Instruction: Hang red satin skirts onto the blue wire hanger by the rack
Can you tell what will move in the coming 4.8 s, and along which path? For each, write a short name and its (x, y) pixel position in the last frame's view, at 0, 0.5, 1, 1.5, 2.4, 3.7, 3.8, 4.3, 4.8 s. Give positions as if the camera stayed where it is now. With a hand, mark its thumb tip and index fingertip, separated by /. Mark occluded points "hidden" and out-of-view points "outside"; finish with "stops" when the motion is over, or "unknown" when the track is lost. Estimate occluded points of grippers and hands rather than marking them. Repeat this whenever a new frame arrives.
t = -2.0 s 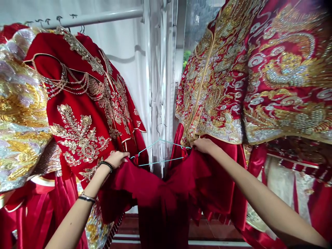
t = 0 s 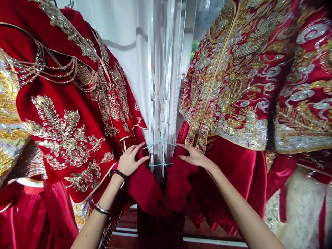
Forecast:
dark red dress with bow: (162, 213) (162, 220) (161, 226) (162, 219) (160, 222) (161, 222) (161, 222) (161, 218) (161, 210)
left hand: (146, 157)/(144, 144) (144, 152)/(144, 149) (145, 151)/(140, 153) (143, 154)/(141, 152) (137, 164)/(140, 151) (136, 166)/(140, 152) (136, 166)/(140, 152) (136, 165)/(140, 152) (139, 162)/(140, 151)
right hand: (180, 156)/(176, 144) (177, 154)/(183, 150) (178, 154)/(184, 151) (176, 156)/(184, 149) (188, 161)/(189, 151) (193, 162)/(190, 151) (193, 162)/(190, 151) (190, 161)/(191, 154) (190, 159)/(190, 154)

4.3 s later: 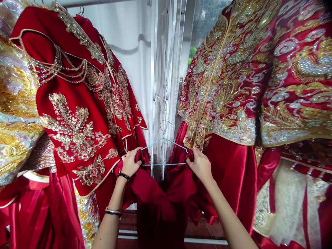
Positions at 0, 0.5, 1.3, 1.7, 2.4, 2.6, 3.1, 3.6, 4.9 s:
dark red dress with bow: (163, 209) (163, 202) (161, 202) (163, 205) (163, 206) (162, 206) (167, 207) (169, 208) (165, 227)
left hand: (139, 161)/(142, 149) (141, 158)/(142, 148) (133, 162)/(141, 149) (139, 160)/(140, 151) (136, 159)/(140, 151) (136, 159)/(139, 150) (136, 159)/(138, 151) (136, 161)/(137, 153) (134, 162)/(133, 157)

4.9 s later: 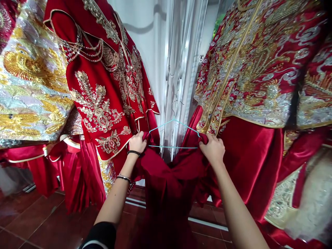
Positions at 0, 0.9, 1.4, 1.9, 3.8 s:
dark red dress with bow: (169, 194) (170, 189) (171, 189) (173, 190) (176, 203)
light blue wire hanger: (173, 134) (172, 134) (171, 134) (173, 135) (191, 132)
left hand: (145, 140)/(144, 135) (139, 130)/(138, 130) (141, 130)/(138, 127) (139, 131)/(140, 133) (155, 149)/(156, 150)
right hand: (201, 141)/(204, 136) (212, 139)/(213, 136) (211, 141)/(211, 141) (217, 141)/(218, 143) (206, 196)/(208, 192)

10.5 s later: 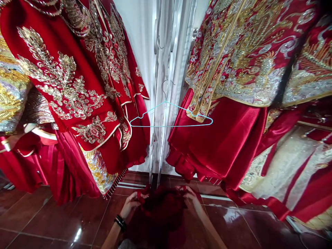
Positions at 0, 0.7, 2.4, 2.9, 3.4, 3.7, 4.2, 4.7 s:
dark red dress with bow: (161, 214) (164, 213) (161, 176) (162, 178) (152, 177) (154, 174) (156, 174) (156, 176)
light blue wire hanger: (169, 116) (169, 116) (165, 117) (167, 117) (167, 117) (167, 111) (161, 116) (159, 118)
left hand: (139, 205)/(143, 196) (146, 201)/(153, 192) unknown
right hand: (184, 195)/(184, 190) (179, 194)/(174, 184) (202, 123)/(201, 125) (191, 125)/(188, 125) (156, 120)/(158, 118) (160, 112)/(160, 106) (171, 108)/(170, 107) (168, 111)/(169, 112)

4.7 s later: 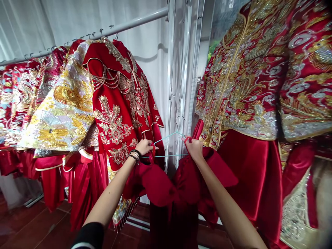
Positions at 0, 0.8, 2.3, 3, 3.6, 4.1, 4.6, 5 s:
dark red dress with bow: (174, 204) (176, 203) (192, 204) (181, 196) (179, 195) (176, 200) (178, 200) (179, 199)
light blue wire hanger: (175, 145) (175, 145) (183, 146) (180, 147) (178, 145) stops
left hand: (158, 148)/(151, 150) (154, 144)/(153, 142) (189, 158)/(196, 139) (189, 157)/(196, 140) (189, 157)/(197, 139) (188, 155)/(197, 138) (152, 161)/(159, 156) (144, 164)/(151, 159)
right hand: (183, 138)/(183, 139) (186, 139)/(184, 138) (233, 156)/(232, 151) (196, 145)/(203, 150) (204, 146)/(205, 147) (196, 158)/(195, 139) (194, 153)/(196, 137) (174, 154)/(164, 143)

